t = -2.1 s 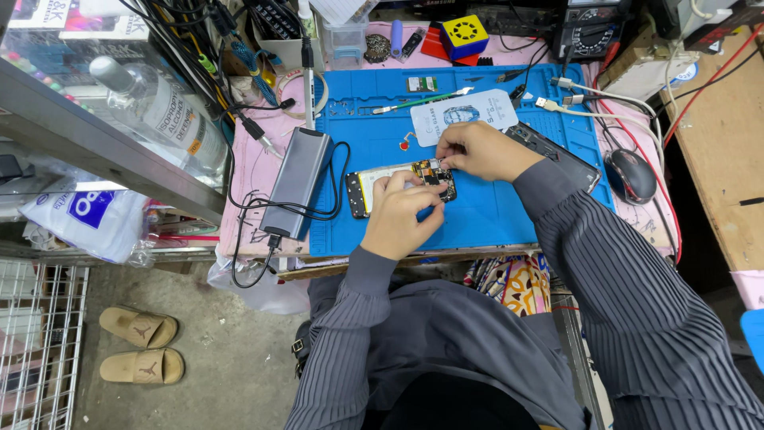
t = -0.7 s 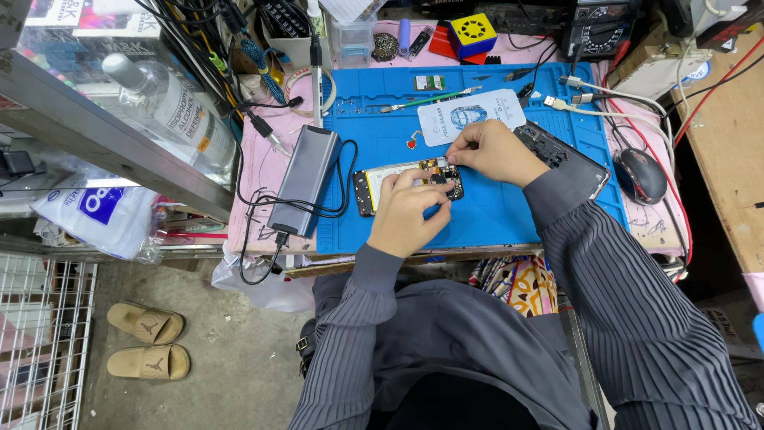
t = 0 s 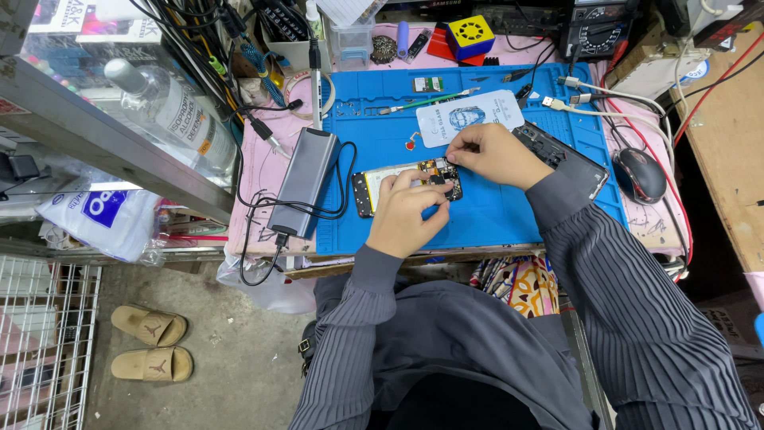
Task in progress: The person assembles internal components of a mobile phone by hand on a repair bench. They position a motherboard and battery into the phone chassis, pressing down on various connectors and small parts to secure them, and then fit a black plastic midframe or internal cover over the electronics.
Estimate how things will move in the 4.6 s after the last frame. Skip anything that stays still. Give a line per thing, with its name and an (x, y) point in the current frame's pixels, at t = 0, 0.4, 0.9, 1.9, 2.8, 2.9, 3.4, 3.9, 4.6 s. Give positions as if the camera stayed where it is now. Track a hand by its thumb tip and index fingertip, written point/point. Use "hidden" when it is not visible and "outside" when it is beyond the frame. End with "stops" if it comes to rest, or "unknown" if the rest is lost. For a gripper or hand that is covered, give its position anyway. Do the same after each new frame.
right hand: (451, 159)/(450, 156) (450, 160)/(452, 156) (452, 162)/(447, 157) (451, 168)/(440, 153) (455, 174)/(438, 149) (452, 175)/(435, 154) (452, 163)/(451, 148) (446, 173)/(446, 157) (458, 167)/(450, 140)

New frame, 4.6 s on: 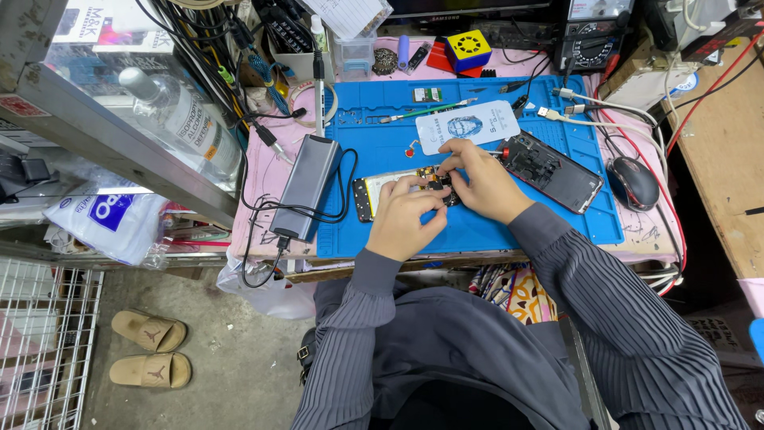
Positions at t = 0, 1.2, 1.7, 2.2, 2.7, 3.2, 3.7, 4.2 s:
right hand: (455, 175)/(447, 148) (457, 182)/(435, 161) (461, 180)/(445, 158) (445, 177)/(440, 143) (452, 176)/(447, 145) (446, 193)/(427, 170) (456, 180)/(434, 150) (441, 177)/(432, 156)

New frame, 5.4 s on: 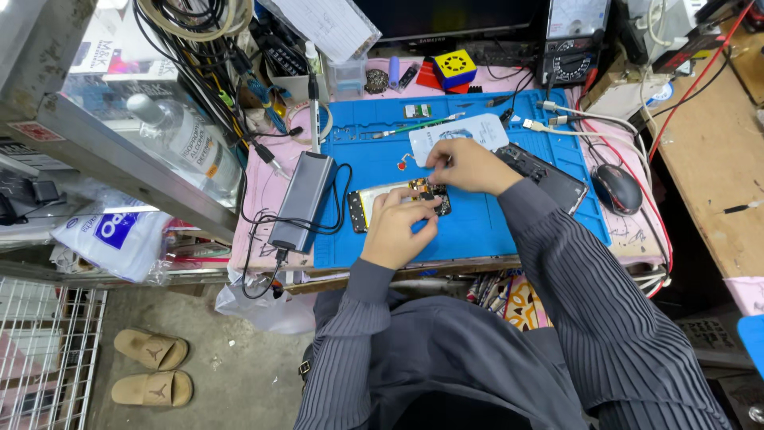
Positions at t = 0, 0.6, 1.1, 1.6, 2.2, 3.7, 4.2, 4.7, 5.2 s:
left hand: (434, 224)/(433, 223) (437, 215)/(440, 209) (439, 219)/(439, 197) (439, 219)/(440, 197) (438, 219)/(439, 200) (434, 217)/(437, 198) (424, 211)/(424, 196) (417, 212)/(417, 183) (425, 215)/(421, 200)
right hand: (434, 181)/(432, 167) (444, 205)/(439, 203) (446, 179)/(443, 175) (441, 178)/(441, 177) (444, 175)/(436, 170) (467, 188)/(444, 176) (456, 193)/(438, 169) (453, 198)/(432, 168) (453, 196)/(441, 178)

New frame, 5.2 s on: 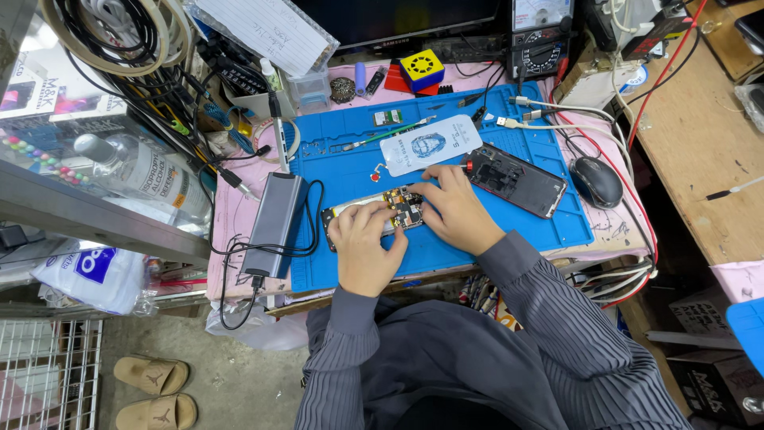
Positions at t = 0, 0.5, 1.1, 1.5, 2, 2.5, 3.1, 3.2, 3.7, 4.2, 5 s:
left hand: (399, 230)/(393, 215) (396, 235)/(395, 228) (396, 236)/(393, 234) (395, 237)/(393, 234) (396, 237)/(394, 233) (396, 235)/(391, 216) (403, 236)/(393, 210) (400, 236)/(382, 203) (401, 235)/(382, 203) (400, 237)/(384, 205) (403, 238)/(392, 209)
right hand: (427, 207)/(413, 189) (417, 226)/(408, 214) (418, 224)/(400, 208) (417, 224)/(403, 213) (418, 225)/(400, 215) (419, 217)/(401, 199) (417, 222)/(403, 202) (415, 223)/(403, 200) (413, 224)/(400, 207) (412, 224)/(399, 208) (395, 217)/(395, 201)

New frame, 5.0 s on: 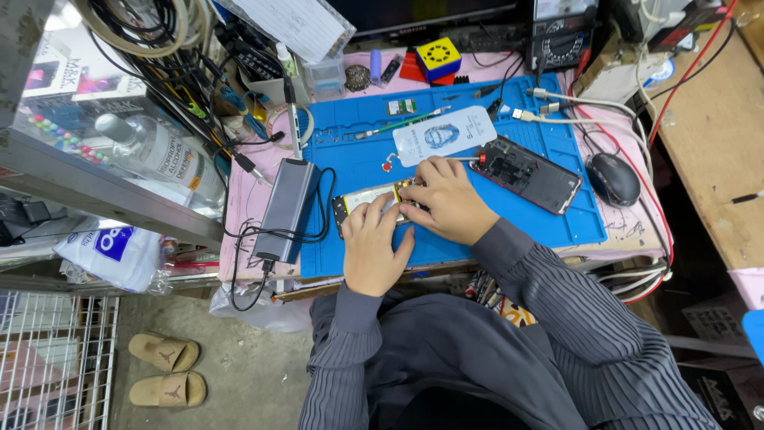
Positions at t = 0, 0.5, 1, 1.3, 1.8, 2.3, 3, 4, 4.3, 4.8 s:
opened phone chassis with battery and motherboard: (383, 207) (383, 207) (383, 207) (383, 207) (383, 207) (396, 206) (409, 198) (432, 207) (440, 208) (437, 212)
left hand: (411, 233)/(401, 204) (411, 235)/(413, 209) (410, 235)/(412, 211) (410, 236)/(410, 209) (408, 235)/(395, 197) (411, 233)/(397, 179) (426, 189)/(418, 173) (445, 183)/(444, 173) (433, 178)/(432, 169) (430, 179)/(425, 170)
right hand: (404, 212)/(404, 196) (406, 196)/(407, 194) (402, 197)/(407, 191) (401, 196)/(406, 190) (438, 188)/(429, 168) (441, 203)/(439, 173) (447, 184)/(432, 176) (471, 167)/(456, 166) (455, 177)/(444, 168) (453, 182)/(440, 177)

